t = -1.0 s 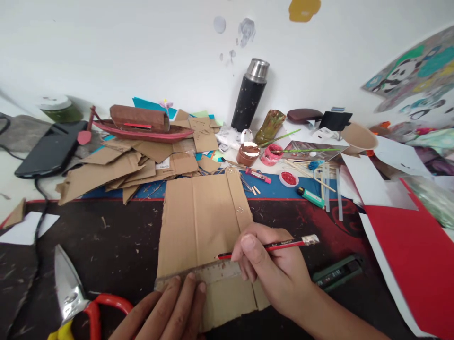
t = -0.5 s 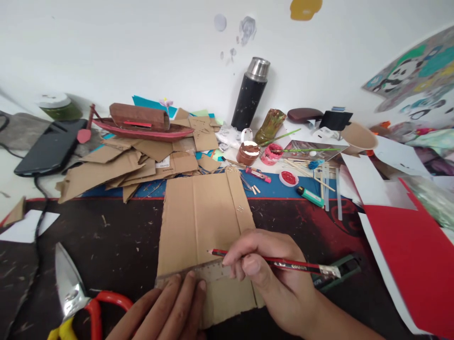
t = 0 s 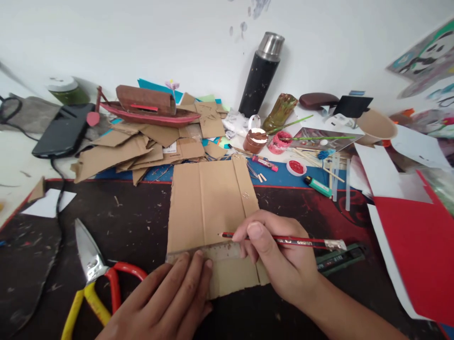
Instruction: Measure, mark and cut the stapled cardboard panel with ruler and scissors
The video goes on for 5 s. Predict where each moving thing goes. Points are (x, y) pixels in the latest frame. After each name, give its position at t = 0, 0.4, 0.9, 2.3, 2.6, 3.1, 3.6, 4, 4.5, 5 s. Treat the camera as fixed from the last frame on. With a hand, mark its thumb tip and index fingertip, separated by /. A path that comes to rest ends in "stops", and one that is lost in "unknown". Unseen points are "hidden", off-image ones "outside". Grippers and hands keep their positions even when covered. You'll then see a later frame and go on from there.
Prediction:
red pencil: (282, 240) (277, 237) (274, 231) (268, 218) (268, 219) (265, 221) stops
left hand: (198, 315)/(211, 274) (205, 312)/(213, 271) (206, 313)/(213, 270) (199, 316)/(214, 275) (198, 315)/(212, 274) (199, 320)/(213, 278) (198, 321)/(213, 280) (194, 320)/(210, 287) stops
right hand: (245, 222)/(231, 244) (245, 219)/(232, 245) (244, 214)/(234, 239) (243, 203)/(238, 233) (243, 203)/(239, 233) (239, 206)/(238, 237) (235, 208)/(235, 237) stops

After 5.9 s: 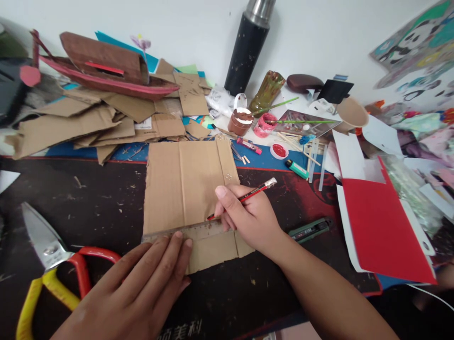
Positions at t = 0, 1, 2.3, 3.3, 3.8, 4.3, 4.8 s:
red pencil: (242, 199) (242, 200) (257, 190) (248, 180) (251, 180) (251, 177) (248, 180)
clear plastic ruler: (189, 232) (190, 234) (202, 238) (205, 248) (211, 249) stops
left hand: (175, 294)/(191, 262) (179, 291)/(197, 257) (174, 281)/(200, 255) (184, 268)/(190, 255) (182, 275)/(191, 257) (182, 269)/(192, 257) (188, 266)/(194, 255)
right hand: (215, 187)/(215, 217) (215, 188)/(215, 217) (239, 170)/(227, 196) (228, 175)/(231, 180) (234, 171)/(236, 180) (230, 175)/(237, 178) (234, 179)/(235, 181)

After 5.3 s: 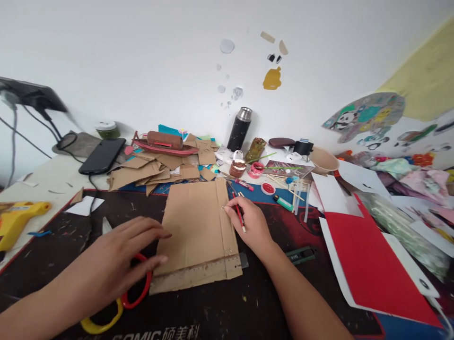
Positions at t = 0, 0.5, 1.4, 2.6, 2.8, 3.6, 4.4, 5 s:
red pencil: (239, 213) (236, 214) (235, 216) (234, 222) stops
clear plastic ruler: (201, 272) (197, 258) (191, 236) (197, 215) stops
right hand: (229, 208)/(228, 212) (226, 209)/(226, 212) (225, 212)/(224, 213) (223, 215)/(221, 215) (222, 216)/(221, 215) (223, 219)/(220, 216) stops

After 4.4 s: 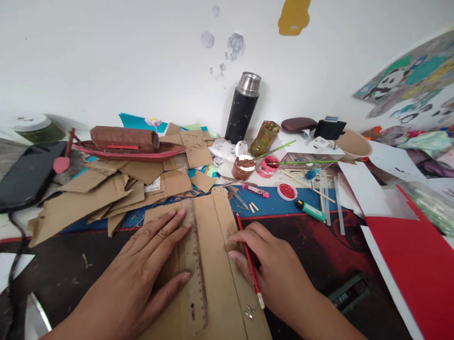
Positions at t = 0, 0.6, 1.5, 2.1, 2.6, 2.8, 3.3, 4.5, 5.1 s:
red pencil: (250, 260) (250, 260) (249, 255) (248, 253) stops

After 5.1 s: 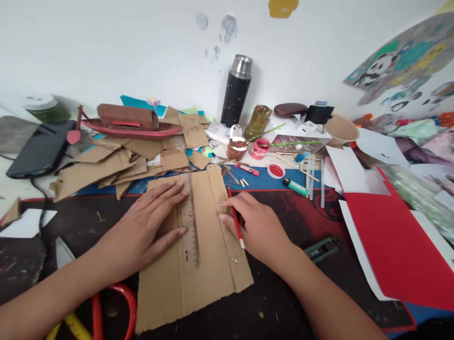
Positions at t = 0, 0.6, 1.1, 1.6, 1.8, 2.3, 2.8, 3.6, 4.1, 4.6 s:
red pencil: (236, 217) (235, 217) (236, 215) (244, 214) (250, 215) (243, 228) (241, 233) (237, 229) (235, 231) (234, 235)
right hand: (223, 215)/(222, 210) (223, 215)/(222, 210) (224, 214)/(222, 208) (228, 207)/(225, 209) (233, 204)/(228, 208) (221, 216)/(217, 219) (217, 221)/(213, 224) (209, 225)/(215, 246) (207, 228)/(215, 249) (201, 236)/(210, 257)

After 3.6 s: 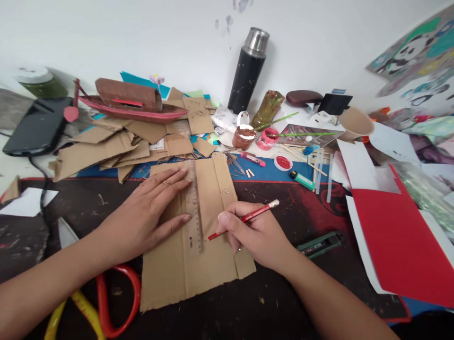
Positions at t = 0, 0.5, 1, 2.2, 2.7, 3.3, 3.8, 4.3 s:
red pencil: (243, 219) (241, 221) (240, 225) stops
right hand: (215, 214)/(220, 234) (212, 216)/(219, 237) (207, 224)/(214, 245) (206, 227)/(214, 249) stops

